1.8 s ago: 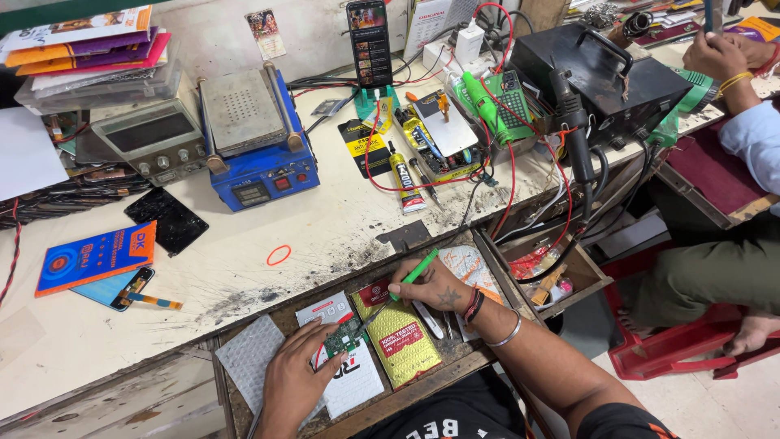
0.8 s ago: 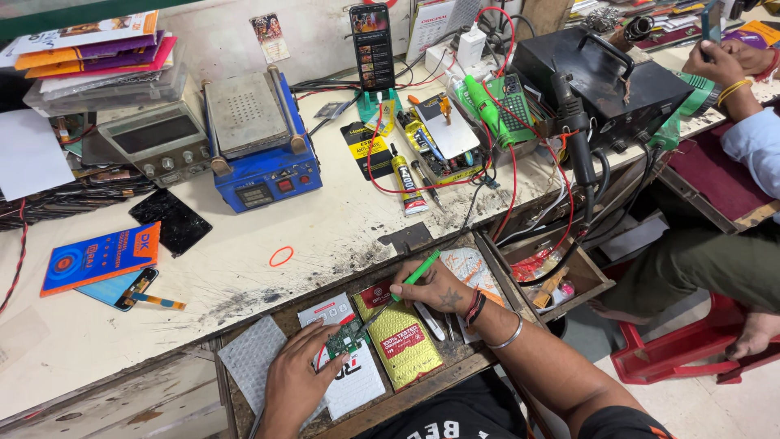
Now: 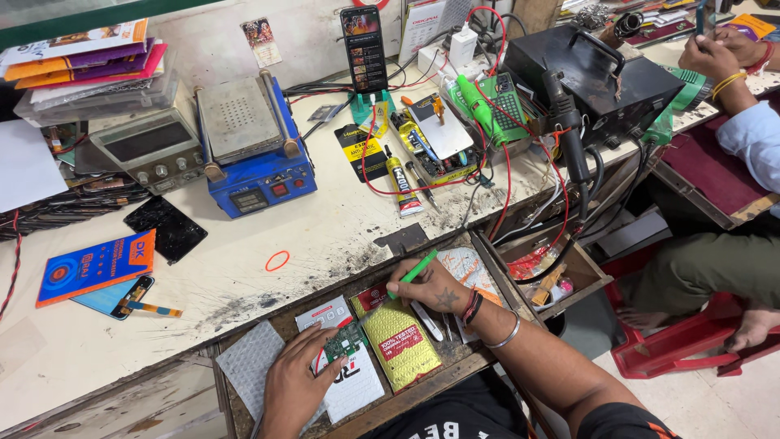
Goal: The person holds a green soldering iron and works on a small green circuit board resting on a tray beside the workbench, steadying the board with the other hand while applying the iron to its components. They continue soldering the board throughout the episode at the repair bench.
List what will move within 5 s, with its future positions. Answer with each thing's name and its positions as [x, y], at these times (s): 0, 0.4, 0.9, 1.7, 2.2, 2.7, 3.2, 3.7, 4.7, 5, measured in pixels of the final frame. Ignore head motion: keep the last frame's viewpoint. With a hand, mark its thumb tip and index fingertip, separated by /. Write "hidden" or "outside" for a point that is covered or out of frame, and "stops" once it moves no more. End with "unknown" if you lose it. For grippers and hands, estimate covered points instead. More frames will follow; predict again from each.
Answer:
green soldering iron: [406, 279] [406, 281] [406, 282] [408, 278] [409, 278] [408, 279] [408, 279] [411, 278] [420, 287] [419, 288]
right hand: [392, 288]/[394, 290] [391, 289]/[395, 291] [392, 289]/[396, 291] [393, 286]/[396, 290] [393, 287]/[396, 290] [392, 287]/[396, 291] [393, 287]/[397, 291] [397, 287]/[399, 290] [409, 293]/[413, 292] [409, 293]/[413, 292]

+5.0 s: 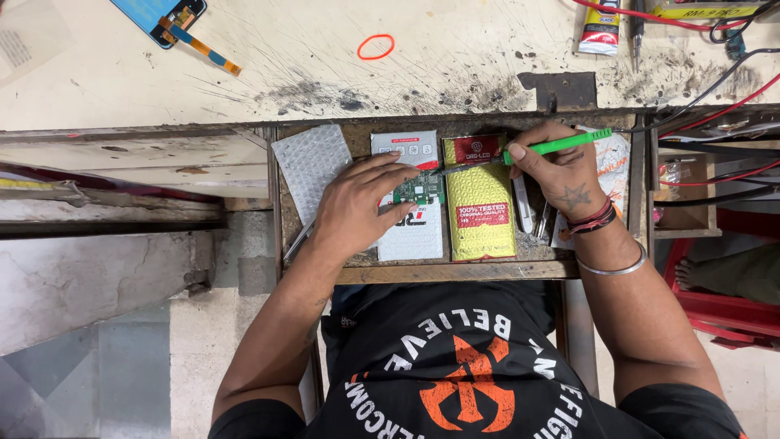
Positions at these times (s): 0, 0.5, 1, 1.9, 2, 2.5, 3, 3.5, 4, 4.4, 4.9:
green soldering iron: [530, 151] [531, 150] [517, 160] [524, 194] [522, 197] [515, 180] [531, 159] [535, 152] [551, 177] stops
small green circuit board: [417, 188] [416, 188] [411, 191] [418, 205] [418, 210] [415, 202] [416, 189] [414, 182] [420, 196] stops
left hand: [412, 209]/[414, 173] [412, 209]/[414, 172] [407, 211]/[409, 175] [408, 226]/[412, 194] [409, 231]/[411, 199] [408, 219]/[411, 189] [407, 205]/[414, 173] [401, 201]/[418, 164] [418, 219]/[430, 175] [423, 220]/[434, 169] [423, 222]/[435, 172]
right hand: [514, 152]/[518, 153] [514, 150]/[518, 153] [505, 159]/[508, 160] [510, 193]/[504, 189] [508, 197]/[503, 193] [500, 191]/[500, 182] [508, 168]/[505, 160] [513, 153]/[513, 153] [531, 175]/[530, 178] stops

